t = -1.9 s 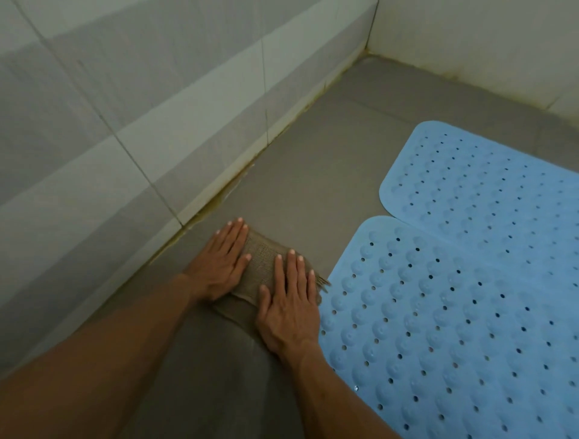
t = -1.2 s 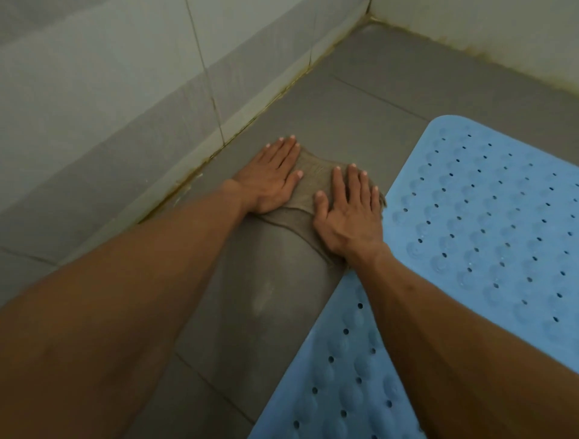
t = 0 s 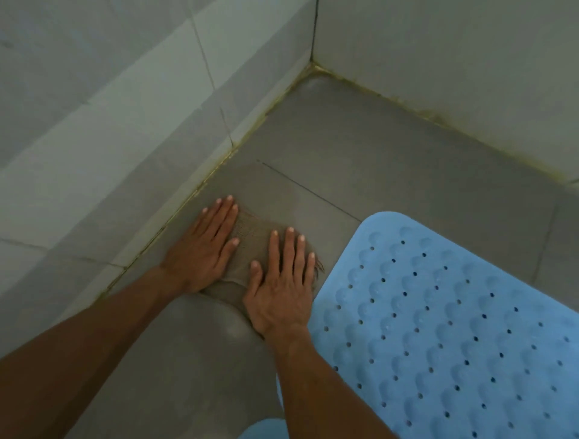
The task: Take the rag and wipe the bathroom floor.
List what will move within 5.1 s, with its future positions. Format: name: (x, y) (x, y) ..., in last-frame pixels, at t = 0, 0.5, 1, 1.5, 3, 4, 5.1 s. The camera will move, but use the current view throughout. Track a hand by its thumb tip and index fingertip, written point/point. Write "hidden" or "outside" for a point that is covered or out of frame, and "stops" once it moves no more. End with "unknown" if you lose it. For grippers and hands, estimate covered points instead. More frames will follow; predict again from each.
brown cloth rag: (251, 256) (327, 167) (403, 180) (555, 254) outside outside outside
left hand: (235, 240)/(233, 206) (322, 141)/(316, 116) (400, 156)/(392, 130) (553, 230)/(536, 196) outside outside outside
right hand: (258, 261)/(279, 232) (344, 160)/(356, 138) (424, 179)/(434, 155) outside outside outside outside

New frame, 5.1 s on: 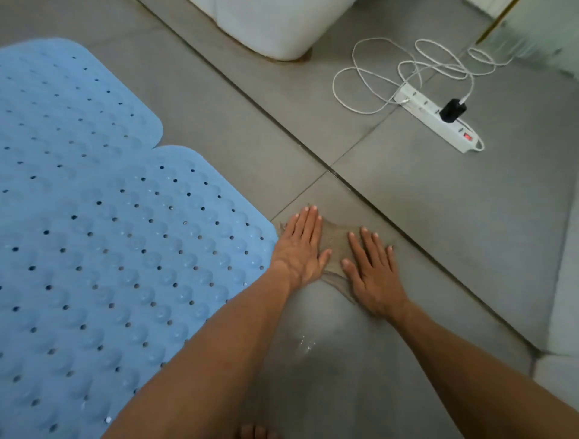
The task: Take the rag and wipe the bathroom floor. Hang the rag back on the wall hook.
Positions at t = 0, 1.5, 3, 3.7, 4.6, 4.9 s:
brown cloth rag: (335, 252) (335, 305) outside hidden hidden hidden
left hand: (329, 245)/(315, 212) (325, 289)/(324, 257) outside unknown
right hand: (348, 261)/(353, 233) (335, 318)/(350, 291) outside unknown

